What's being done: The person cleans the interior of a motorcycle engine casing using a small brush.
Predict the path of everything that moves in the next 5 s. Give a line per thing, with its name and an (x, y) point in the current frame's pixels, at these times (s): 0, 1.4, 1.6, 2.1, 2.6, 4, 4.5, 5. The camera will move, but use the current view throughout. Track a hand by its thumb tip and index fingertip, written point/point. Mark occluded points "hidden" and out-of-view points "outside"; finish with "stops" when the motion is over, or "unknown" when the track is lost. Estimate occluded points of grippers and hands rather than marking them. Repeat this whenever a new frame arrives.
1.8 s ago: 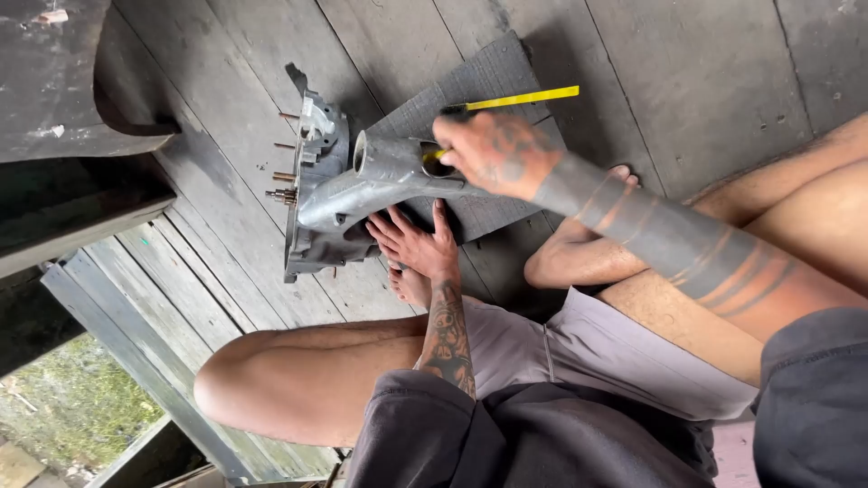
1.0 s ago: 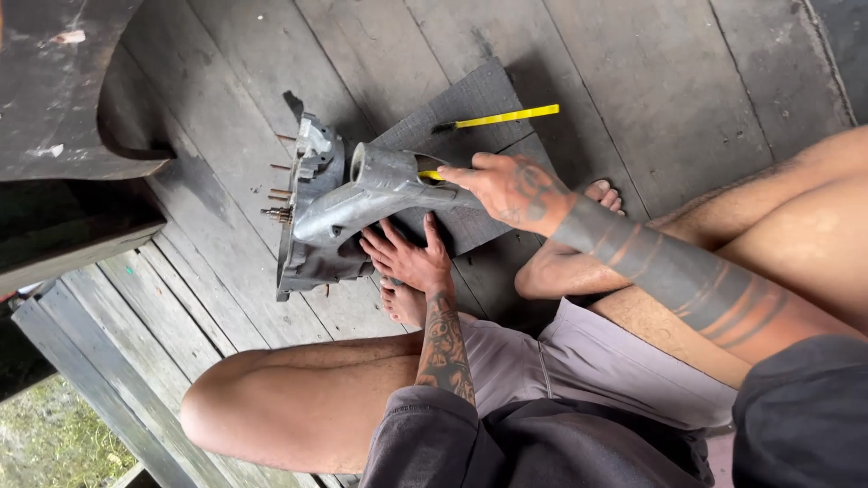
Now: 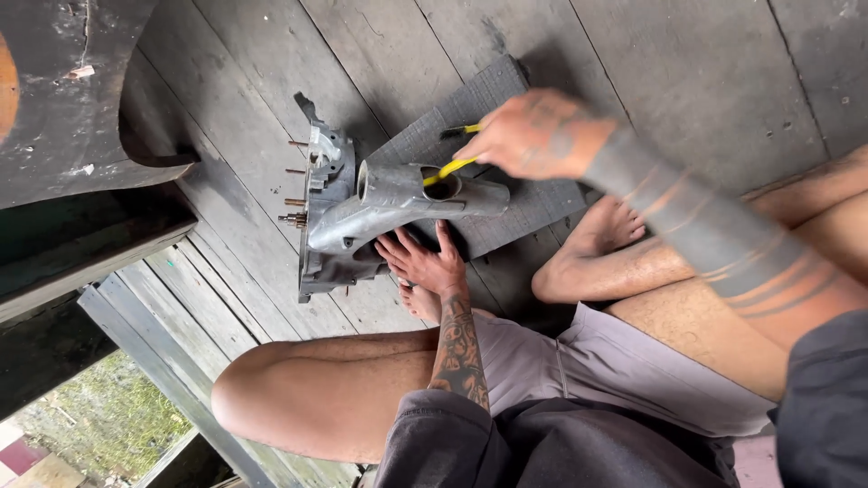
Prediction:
small yellow brush: (458, 164) (460, 165) (442, 170) (434, 176) (463, 167) (427, 177) (432, 190) (458, 162)
right hand: (490, 158)/(469, 155) (484, 161)/(470, 157) (461, 161)/(446, 159) (459, 173)/(444, 177) (489, 155)/(473, 158) (445, 177)/(431, 177) (454, 180)/(437, 187) (498, 149)/(471, 151)

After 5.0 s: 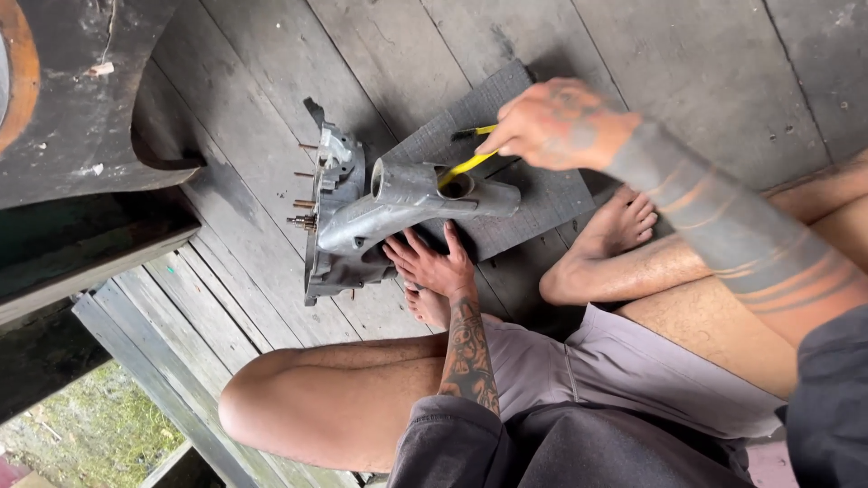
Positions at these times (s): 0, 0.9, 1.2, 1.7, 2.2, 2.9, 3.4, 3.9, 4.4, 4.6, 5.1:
small yellow brush: (475, 161) (502, 127) (492, 154) (463, 165) (469, 165) (471, 157) (471, 155) (459, 169) (460, 165) (474, 150) (458, 173)
right hand: (515, 149)/(488, 150) (530, 121)/(526, 121) (523, 147)/(512, 143) (479, 165)/(470, 163) (483, 158)/(501, 167) (490, 154)/(493, 156) (489, 146)/(515, 149) (477, 166)/(478, 168) (471, 170)/(472, 167) (501, 143)/(500, 137) (466, 176)/(469, 173)

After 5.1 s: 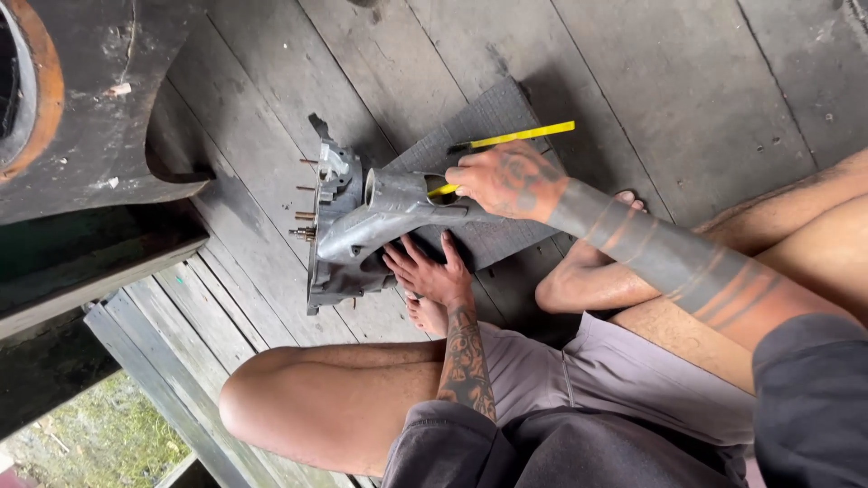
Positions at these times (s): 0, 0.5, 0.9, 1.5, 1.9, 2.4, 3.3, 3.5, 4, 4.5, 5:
small yellow brush: (450, 188) (458, 170) (464, 169) (450, 185) (457, 182) (469, 172) (462, 172) (451, 186) (461, 176) (478, 162) (466, 171)
right hand: (458, 191)/(461, 188) (473, 169)/(472, 166) (478, 163)/(494, 167) (466, 184)/(459, 185) (468, 181)/(462, 183) (489, 162)/(485, 167) (486, 161)/(488, 159) (464, 191)/(462, 187) (481, 171)/(475, 164) (506, 154)/(502, 144) (486, 170)/(484, 163)

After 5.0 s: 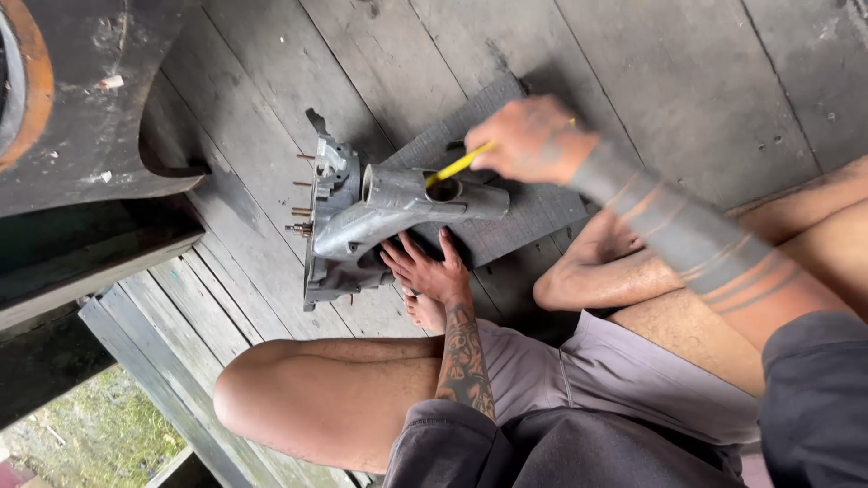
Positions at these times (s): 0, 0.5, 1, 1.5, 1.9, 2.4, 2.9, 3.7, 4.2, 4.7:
small yellow brush: (462, 163) (494, 144) (544, 115) (528, 135) (506, 168) (488, 178) (483, 179) (489, 173) (470, 186) (497, 155)
left hand: (447, 231)/(400, 231) (452, 229)/(406, 230) (458, 228)/(411, 229) (464, 228)/(421, 230) (469, 229)/(426, 234) (467, 228)/(425, 234) (463, 228)/(419, 233) (460, 230)/(415, 233) (463, 225)/(417, 230) (467, 218)/(416, 219)
right hand: (483, 162)/(481, 155) (520, 135)/(512, 134) (574, 104)/(583, 105) (554, 129)/(564, 130) (525, 151)/(525, 159) (494, 160)/(503, 172) (488, 172)/(505, 186) (503, 161)/(520, 179) (476, 182)/(497, 193) (512, 145)/(535, 157)

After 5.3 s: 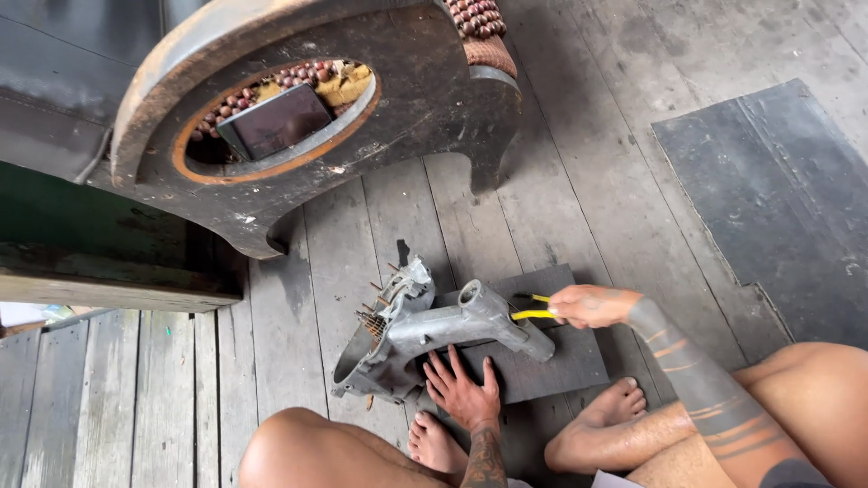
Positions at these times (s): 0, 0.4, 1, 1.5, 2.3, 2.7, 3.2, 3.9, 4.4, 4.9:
small yellow brush: (542, 313) (541, 312) (548, 314) (532, 320) (540, 327) (550, 336) (560, 332) (546, 338) (548, 332) (534, 336)
left hand: (489, 362)/(449, 346) (491, 364)/(449, 348) (492, 362)/(452, 346) (499, 357)/(458, 341) (473, 362)/(443, 308) (480, 358)/(457, 316) (484, 353)/(468, 306) (480, 355)/(464, 309) (484, 356)/(466, 312) (486, 360)/(470, 314)
right hand: (555, 310)/(570, 324) (556, 312)/(566, 322) (565, 315)/(567, 320) (536, 320)/(541, 326) (551, 328)/(548, 326) (562, 342)/(554, 334) (576, 337)/(555, 326) (561, 344)/(544, 332) (568, 337)/(552, 326) (547, 343)/(529, 331)

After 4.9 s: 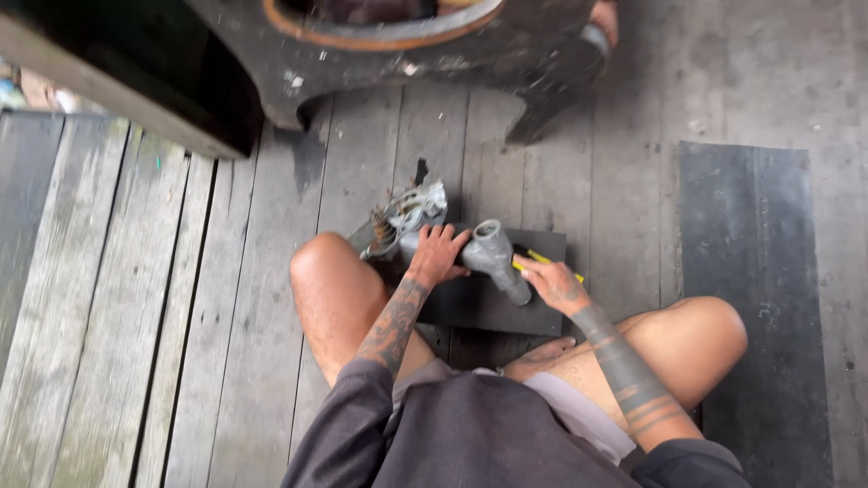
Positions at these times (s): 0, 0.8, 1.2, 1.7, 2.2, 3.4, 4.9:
small yellow brush: (519, 266) (513, 264) (517, 264) (506, 253) hidden (530, 265) (553, 261)
right hand: (528, 274)/(516, 260) (516, 271)/(510, 265) (525, 270)/(514, 262) (506, 256)/(505, 259) (503, 263)/(503, 264) (544, 267)/(538, 267) (571, 266)/(563, 264)

